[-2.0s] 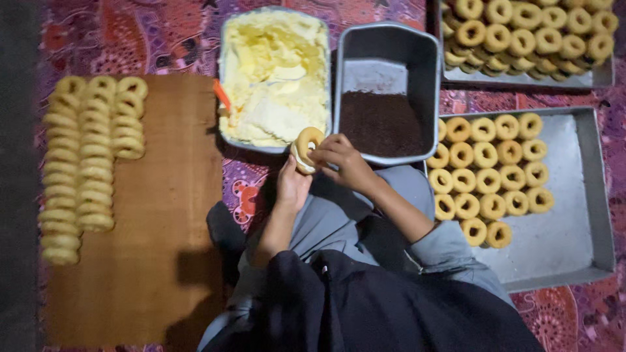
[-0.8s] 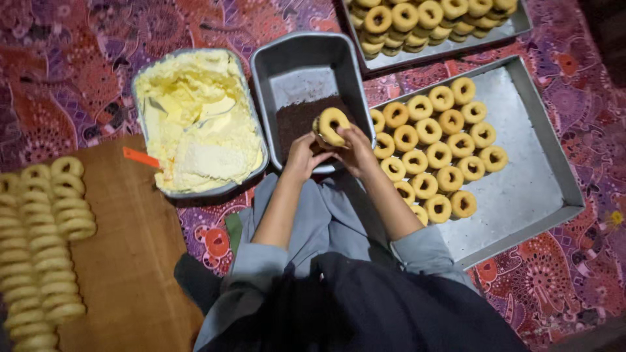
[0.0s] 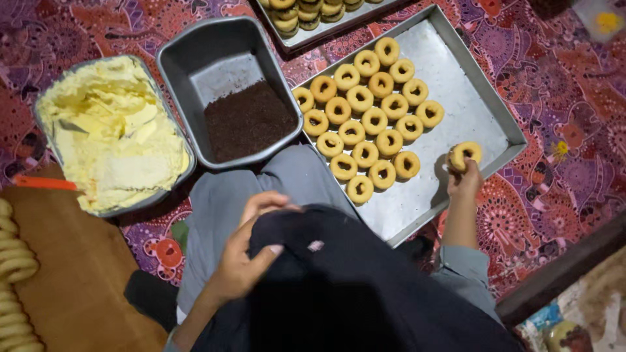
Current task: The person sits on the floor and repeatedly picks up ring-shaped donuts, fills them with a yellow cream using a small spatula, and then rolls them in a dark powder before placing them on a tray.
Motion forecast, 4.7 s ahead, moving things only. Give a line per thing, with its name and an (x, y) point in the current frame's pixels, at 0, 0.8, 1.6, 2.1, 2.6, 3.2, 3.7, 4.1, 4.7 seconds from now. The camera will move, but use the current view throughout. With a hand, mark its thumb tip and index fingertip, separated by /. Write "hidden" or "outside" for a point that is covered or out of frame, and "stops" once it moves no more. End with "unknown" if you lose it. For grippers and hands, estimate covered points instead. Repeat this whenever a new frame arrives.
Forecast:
golden ring donut: (466, 155) (436, 152) stops
golden ring donut: (18, 351) (18, 351) (47, 333) (188, 228) (146, 180) (139, 187) (140, 215) (154, 210) (266, 121)
golden ring donut: (11, 340) (11, 340) (43, 319) (199, 256) (184, 219) (178, 210) (177, 216) (179, 212) (243, 132)
left hand: (282, 257)/(288, 232) outside/(375, 345) (63, 315)/(46, 336) (202, 236)/(198, 237) (173, 217)/(186, 205) (172, 215)/(183, 197) (168, 217)/(178, 198) (175, 210)/(185, 192) (251, 139)/(248, 140)
right hand: (469, 152)/(467, 148) (443, 145)/(459, 147) (240, 201)/(231, 198) (201, 214)/(202, 204) (178, 191)/(167, 182) (176, 194)/(166, 190) (180, 210)/(167, 204) (191, 197)/(178, 193) (281, 122)/(279, 118)

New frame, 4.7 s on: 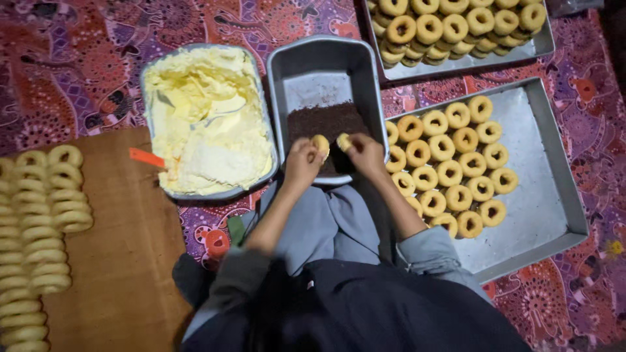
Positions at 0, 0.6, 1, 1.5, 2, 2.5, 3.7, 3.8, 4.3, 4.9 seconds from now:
golden ring donut: (345, 143) (332, 133) (418, 179) (433, 257) (437, 268) stops
golden ring donut: (320, 148) (325, 146) (412, 193) hidden hidden hidden hidden hidden hidden hidden
golden ring donut: (50, 283) (50, 283) (50, 283) (50, 283) (47, 294) (79, 275) (222, 172) (199, 208) (219, 209) (338, 151)
golden ring donut: (48, 270) (48, 270) (48, 270) (48, 270) (48, 270) (82, 283) (220, 211) (219, 216) (213, 213) (310, 149)
left hand: (319, 153)/(314, 153) (315, 137)/(324, 129) (322, 143)/(314, 130) (215, 218)/(221, 218) (93, 258)/(43, 281) (118, 263)/(111, 272) (212, 207)/(226, 191) (211, 206)/(228, 191) (212, 209)/(224, 193) (312, 158)/(306, 155)
right hand: (352, 145)/(351, 140) (342, 142)/(350, 122) (416, 188)/(419, 180) (433, 255)/(431, 245) (436, 214)/(459, 200) (278, 203)/(277, 191) (240, 183)/(233, 173) (235, 202)/(224, 195) (248, 216)/(239, 206) (344, 151)/(345, 144)

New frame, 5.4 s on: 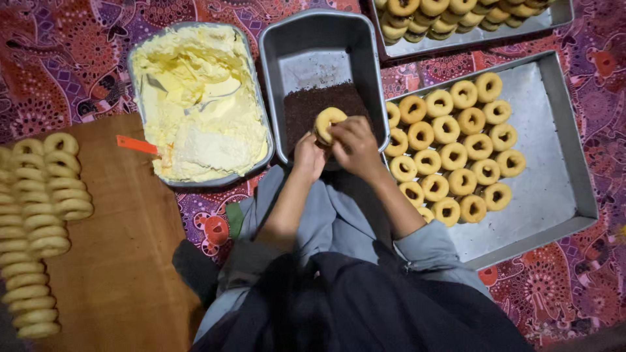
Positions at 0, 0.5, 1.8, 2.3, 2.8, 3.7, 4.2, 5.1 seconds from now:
golden ring donut: (331, 124) (428, 168) (461, 255) stops
golden ring donut: (324, 137) (415, 174) hidden hidden hidden hidden hidden hidden
golden ring donut: (38, 330) (38, 330) (38, 330) (40, 340) (140, 262) (169, 230) (195, 191) (345, 134)
golden ring donut: (35, 317) (35, 317) (35, 317) (40, 325) (137, 268) (204, 222) (215, 217) (314, 133)
left hand: (315, 131)/(324, 124) (305, 164)/(315, 160) (217, 256)/(218, 260) (81, 299)/(42, 316) (172, 246)/(154, 251) (195, 209)/(214, 188) (206, 213)/(224, 193) (317, 145)/(311, 138)
right hand: (340, 139)/(338, 128) (432, 170)/(432, 162) (468, 214)/(489, 204) (389, 189)/(400, 171) (239, 222)/(233, 218) (221, 215)/(207, 206) (229, 187)/(222, 174) (357, 128)/(354, 122)

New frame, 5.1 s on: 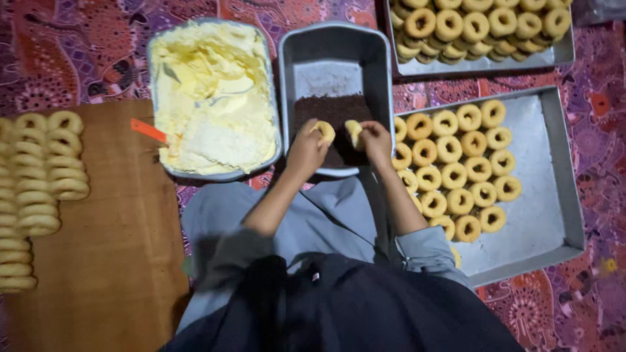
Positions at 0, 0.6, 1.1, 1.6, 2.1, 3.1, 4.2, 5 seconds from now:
golden ring donut: (353, 134) (335, 137) (458, 208) (472, 251) (470, 252) (467, 256) stops
golden ring donut: (323, 132) (330, 150) (453, 219) hidden hidden hidden hidden hidden
golden ring donut: (39, 225) (39, 225) (39, 225) (39, 225) (39, 225) (228, 212) (235, 152) (340, 151)
golden ring donut: (37, 212) (37, 212) (37, 212) (37, 212) (37, 212) (221, 236) (215, 201) (301, 156)
left hand: (322, 146)/(317, 139) (318, 142)/(331, 135) (313, 154)/(302, 139) (245, 183)/(238, 174) (97, 229)/(63, 250) (220, 224)/(221, 220) (206, 201)/(219, 184) (296, 161)/(302, 153)
right hand: (361, 133)/(359, 127) (347, 139)/(360, 123) (466, 217)/(466, 216) (473, 243)/(473, 244) (495, 227)/(512, 222) (234, 225)/(227, 203) (234, 176)/(228, 169) (338, 155)/(339, 151)

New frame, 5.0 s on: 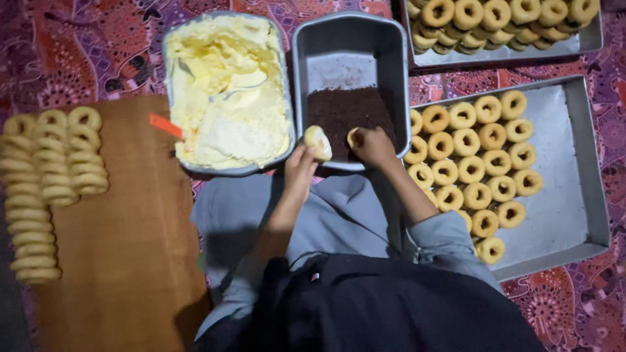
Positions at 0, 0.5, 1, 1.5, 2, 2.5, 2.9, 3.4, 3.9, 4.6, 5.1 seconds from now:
golden ring donut: (356, 139) (370, 127) (379, 132) (540, 209) (534, 202) stops
golden ring donut: (317, 143) (337, 125) (368, 133) (531, 212) hidden hidden hidden hidden hidden hidden hidden
golden ring donut: (38, 275) (38, 275) (38, 275) (38, 275) (38, 275) (38, 275) (38, 275) (55, 254) (252, 193) (285, 182) (256, 127)
golden ring donut: (35, 262) (35, 262) (35, 262) (35, 262) (35, 262) (35, 262) (35, 262) (35, 262) (206, 216) (190, 238) (185, 233)
left hand: (311, 149)/(317, 141) (323, 125)/(332, 122) (351, 133)/(360, 134) (333, 260)/(342, 265) outside outside (171, 322)/(156, 316) (69, 225)/(50, 231) (226, 210)/(220, 204) (213, 245)/(206, 232) (178, 224)/(197, 213)
right hand: (354, 143)/(354, 139) (379, 129)/(377, 120) (389, 136)/(385, 127) (544, 213)/(544, 210) (534, 204)/(546, 211) (490, 172)/(503, 167) (406, 127)/(417, 113) (367, 128)/(372, 114) (253, 183)/(251, 175) (300, 185)/(298, 168) (269, 136)/(271, 123)

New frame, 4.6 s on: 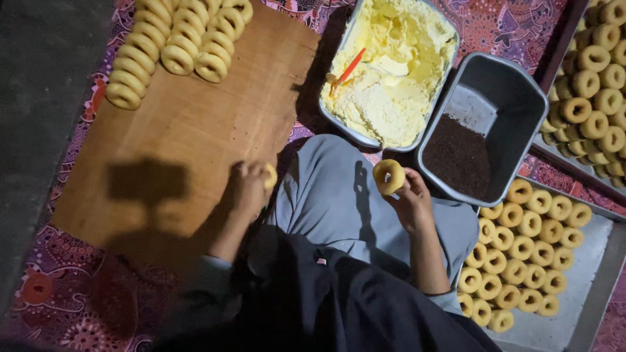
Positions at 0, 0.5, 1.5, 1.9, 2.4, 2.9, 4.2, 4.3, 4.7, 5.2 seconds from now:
golden ring donut: (388, 176) (393, 115) (370, 116) (369, 121) (372, 142) (413, 170) (468, 158) (477, 153) (464, 134) (510, 205)
golden ring donut: (267, 176) (272, 169) (334, 142) (338, 149) (354, 163) (400, 175) (464, 117) (459, 126) (470, 147) (511, 213)
left hand: (268, 192)/(270, 176) (257, 156)/(273, 155) (310, 139)/(327, 130) (316, 146)/(328, 133) (335, 158)/(345, 146) (371, 164)/(383, 156) (442, 120)/(436, 118) (430, 121)/(439, 121) (427, 132)/(439, 126) (423, 153)/(424, 150)
right hand: (398, 186)/(401, 170) (391, 128)/(400, 117) (363, 127)/(368, 115) (362, 127)/(370, 114) (360, 164)/(367, 149) (408, 186)/(417, 173) (482, 164)/(477, 154) (484, 159)/(486, 150) (490, 143)/(510, 132) (509, 215)/(505, 213)

